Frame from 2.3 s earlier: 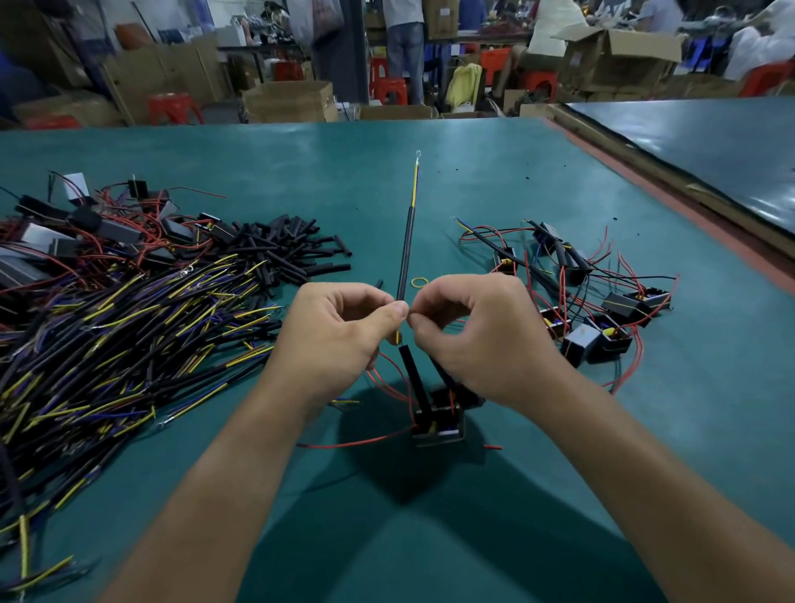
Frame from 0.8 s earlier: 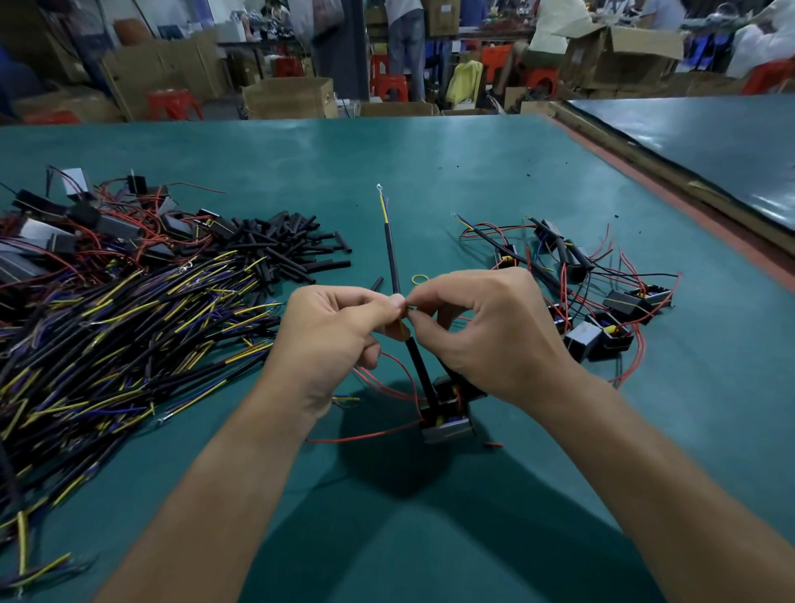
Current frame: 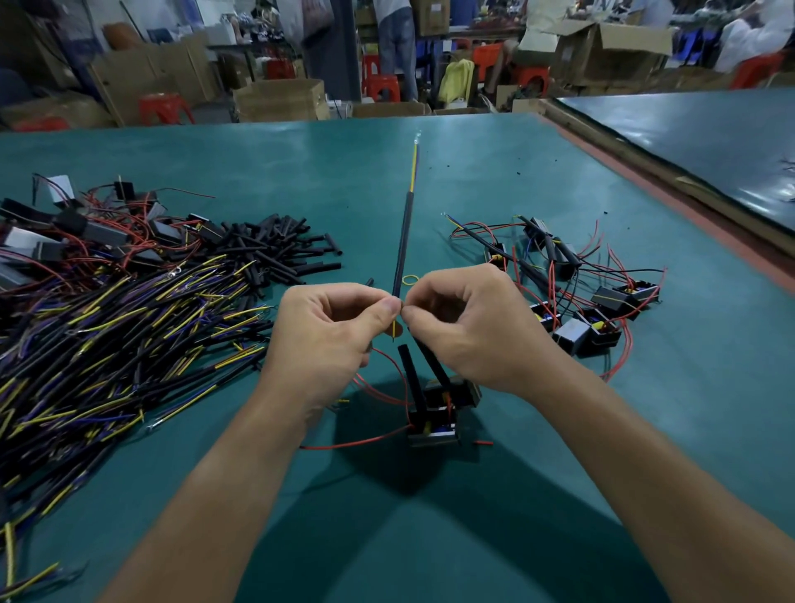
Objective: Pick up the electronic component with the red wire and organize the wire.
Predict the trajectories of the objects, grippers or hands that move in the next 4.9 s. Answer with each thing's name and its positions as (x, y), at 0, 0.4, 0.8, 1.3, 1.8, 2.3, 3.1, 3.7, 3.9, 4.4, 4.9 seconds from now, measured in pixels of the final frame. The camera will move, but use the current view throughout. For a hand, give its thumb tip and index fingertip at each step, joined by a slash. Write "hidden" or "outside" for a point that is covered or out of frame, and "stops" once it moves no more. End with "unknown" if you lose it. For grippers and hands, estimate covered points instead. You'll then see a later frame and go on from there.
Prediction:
black sleeved cable with yellow and purple wires: (405, 233) (400, 250) (421, 227) (441, 225) (455, 231) (457, 225) (450, 220) (463, 225) (466, 223) (476, 220) (484, 217)
black electronic component assembly with red wires: (437, 414) (437, 418) (426, 427) (426, 430) (428, 430) (428, 432) (429, 430) (433, 440) (432, 440) (419, 417) (418, 417)
left hand: (394, 300)/(408, 307) (394, 303)/(406, 320) (401, 306)/(407, 312) (405, 307)/(404, 319) (403, 314)/(414, 320) (404, 326)/(408, 333) (430, 378)/(414, 340) (446, 410)/(444, 383) (433, 405)/(436, 393) (418, 360)/(418, 350) (431, 355)/(421, 360)
right hand: (402, 305)/(406, 326) (411, 315)/(411, 325) (407, 309)/(409, 330) (404, 322)/(411, 339) (424, 290)/(422, 305) (425, 300)/(427, 305) (432, 297)/(431, 299) (449, 323)/(445, 318) (448, 323)/(439, 322) (434, 324)/(441, 315) (434, 315)/(439, 306)

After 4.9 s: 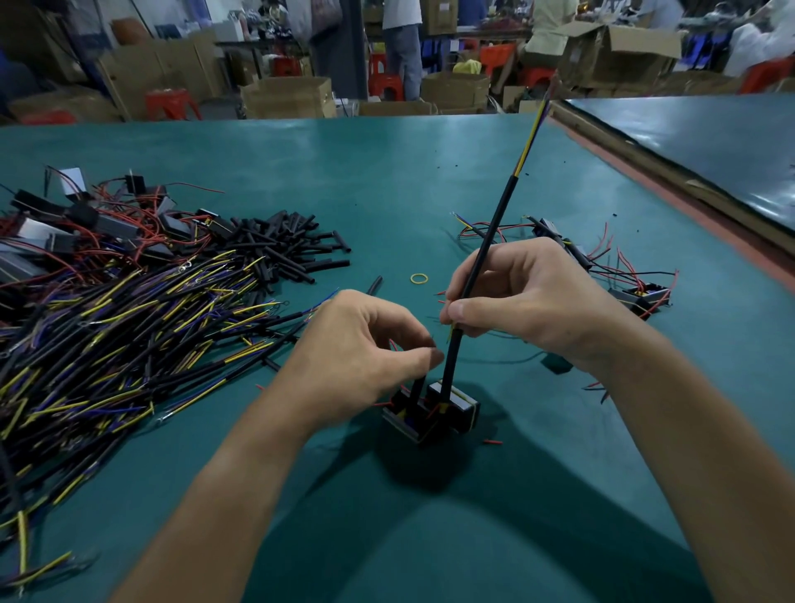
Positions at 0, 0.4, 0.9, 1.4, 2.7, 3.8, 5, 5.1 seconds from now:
black sleeved cable with yellow and purple wires: (498, 215) (500, 216) (498, 220) (495, 223) (481, 223) (479, 222) (483, 219) (470, 213)
black electronic component assembly with red wires: (429, 414) (429, 411) (427, 415) (428, 415) (428, 418) (444, 423) (427, 413) (427, 413)
left hand: (442, 353)/(432, 358) (435, 344)/(430, 337) (436, 355)/(431, 344) (444, 345)/(431, 349) (432, 335)/(423, 336) (457, 340)/(442, 340) (429, 339)/(434, 347) (427, 337)/(435, 346)
right hand: (445, 313)/(451, 304) (447, 313)/(451, 305) (441, 321)/(447, 314) (438, 324)/(438, 315) (439, 336)/(436, 335) (442, 329)/(438, 331) (431, 323)/(430, 331) (430, 317)/(434, 331)

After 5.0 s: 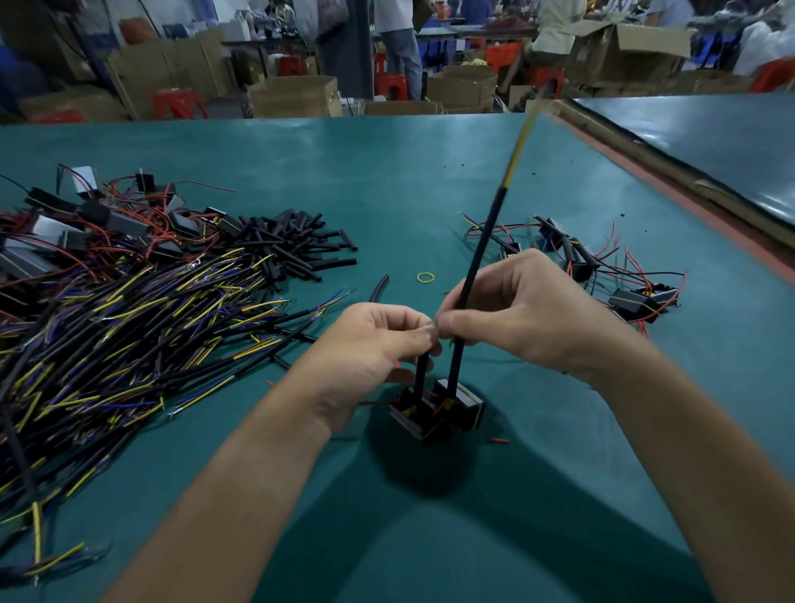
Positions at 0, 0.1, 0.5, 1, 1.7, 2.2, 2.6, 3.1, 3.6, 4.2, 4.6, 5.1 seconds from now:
black sleeved cable with yellow and purple wires: (492, 218) (479, 211) (475, 218) (472, 214) (484, 218) (473, 217) (478, 215) (465, 227) (443, 234) (458, 257) (439, 248) (437, 239)
left hand: (437, 336)/(442, 344) (435, 334)/(443, 344) (434, 320)/(440, 337) (440, 340)/(447, 354) (444, 336)/(444, 332) (437, 340)/(430, 331) (438, 350)/(436, 339) (434, 337)/(436, 344) (436, 342)/(438, 351) (441, 341)/(446, 352) (439, 341)/(444, 353) (436, 338)/(433, 341)
right hand: (440, 321)/(438, 329) (439, 315)/(442, 329) (440, 322)/(443, 333) (438, 337)/(442, 336) (445, 326)/(449, 336) (440, 331)/(443, 333) (431, 333)/(431, 330) (432, 339)/(427, 334) (439, 326)/(466, 343) (446, 327)/(454, 348) (448, 334)/(452, 347) (449, 336)/(449, 346)

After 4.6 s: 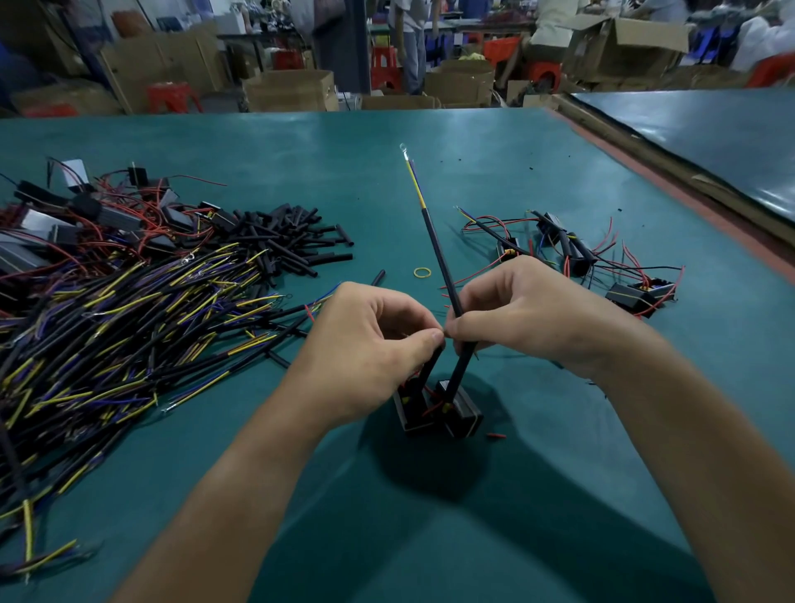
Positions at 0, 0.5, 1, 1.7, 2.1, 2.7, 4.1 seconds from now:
black sleeved cable with yellow and purple wires: (435, 241) (433, 232) (432, 227) (439, 240) (431, 235) (433, 233) (433, 222)
left hand: (435, 336)/(440, 348) (432, 333)/(428, 336) (446, 341)/(441, 343) (455, 345)/(437, 331) (436, 336)/(442, 341) (446, 341)/(443, 350) (443, 328)/(444, 335)

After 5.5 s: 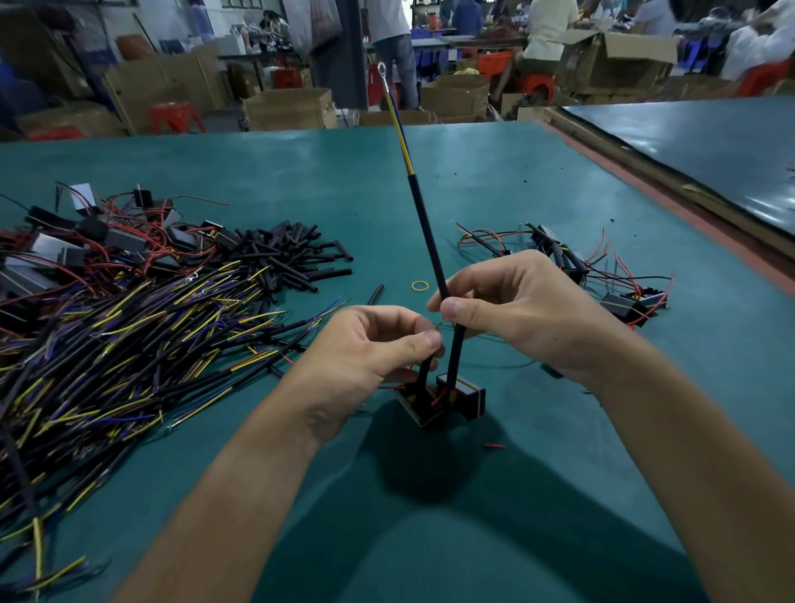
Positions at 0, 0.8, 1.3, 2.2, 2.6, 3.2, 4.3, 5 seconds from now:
black sleeved cable with yellow and purple wires: (421, 211) (405, 226) (444, 215) (457, 236) (445, 237) (443, 236) (408, 242) (422, 258)
left hand: (441, 338)/(439, 343) (445, 353)/(436, 352) (437, 349)/(419, 345) (445, 345)/(440, 355) (447, 347)/(445, 356) (438, 342)/(430, 340) (434, 347)/(448, 353) (447, 345)/(437, 342)
right hand: (438, 307)/(429, 313) (430, 316)/(430, 318) (441, 323)/(435, 321) (452, 330)/(470, 337) (445, 329)/(450, 340) (441, 337)/(435, 338) (440, 329)/(450, 346) (438, 327)/(450, 354)

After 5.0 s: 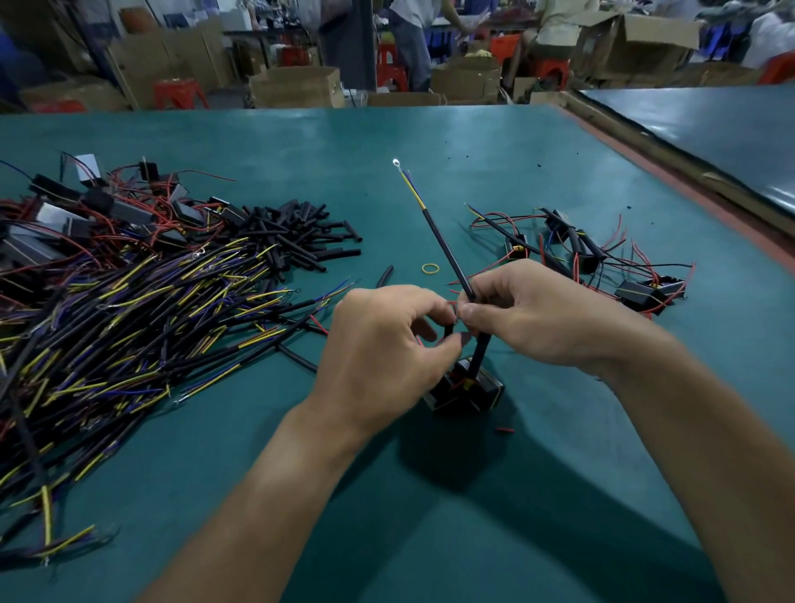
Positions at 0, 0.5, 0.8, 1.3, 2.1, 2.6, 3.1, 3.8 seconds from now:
black sleeved cable with yellow and purple wires: (439, 236) (433, 225) (422, 220) (430, 222) (434, 207) (469, 206) (458, 200) (371, 253)
left hand: (463, 327)/(453, 324) (457, 314)/(447, 334) (449, 320)/(454, 342) (456, 325)/(446, 339) (448, 312)/(450, 336) (440, 297)/(441, 316) (443, 299)/(449, 318) (450, 314)/(450, 331)
right hand: (452, 308)/(464, 336) (455, 306)/(471, 333) (453, 309)/(465, 332) (450, 309)/(464, 335) (449, 297)/(460, 314) (460, 295)/(465, 312) (459, 305)/(467, 312) (445, 297)/(445, 310)

